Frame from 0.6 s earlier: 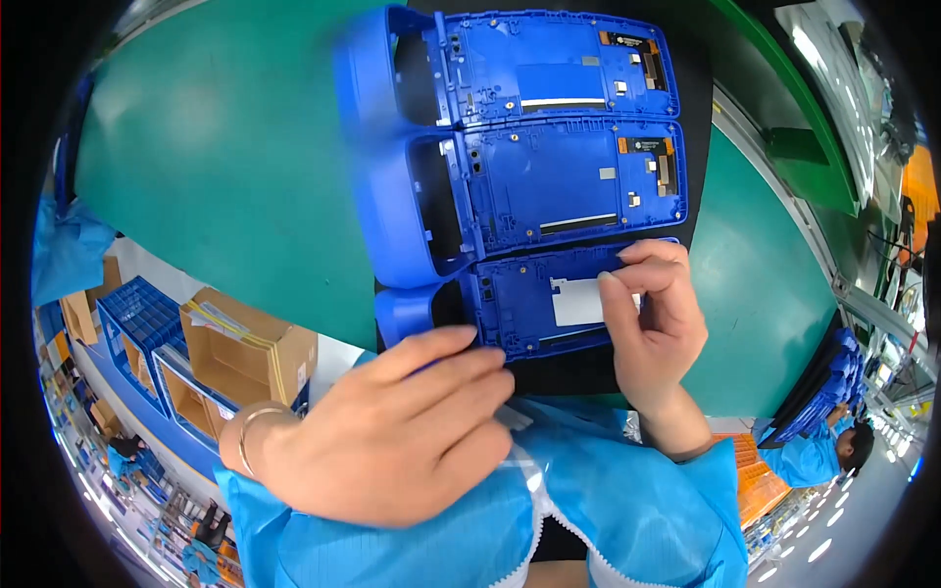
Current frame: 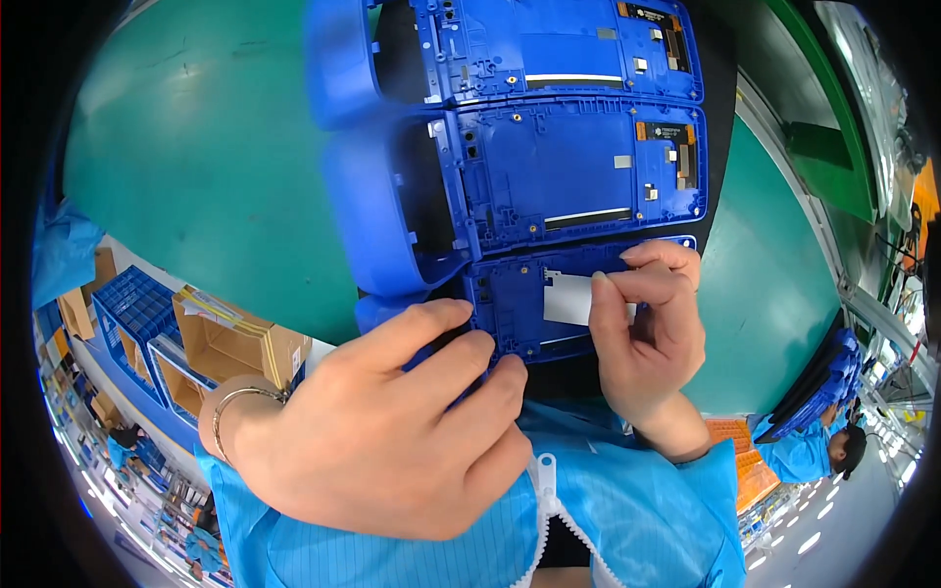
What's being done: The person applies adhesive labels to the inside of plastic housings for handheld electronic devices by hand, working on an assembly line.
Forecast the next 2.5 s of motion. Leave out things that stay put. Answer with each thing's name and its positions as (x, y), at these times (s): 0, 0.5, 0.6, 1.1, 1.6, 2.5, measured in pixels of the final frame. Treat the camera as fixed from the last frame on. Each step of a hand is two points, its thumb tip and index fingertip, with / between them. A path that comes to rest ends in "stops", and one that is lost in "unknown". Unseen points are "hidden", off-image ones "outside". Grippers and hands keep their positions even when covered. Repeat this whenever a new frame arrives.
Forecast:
left hand: (472, 429)/(469, 422) (468, 423)/(450, 399) (468, 421)/(450, 397) (471, 422)/(451, 400) (411, 475)/(392, 442) (512, 436)/(524, 421)
right hand: (593, 280)/(610, 286) (599, 276)/(607, 282) (599, 276)/(608, 282) (594, 276)/(603, 281) (618, 293)/(685, 248) (536, 449)/(535, 421)

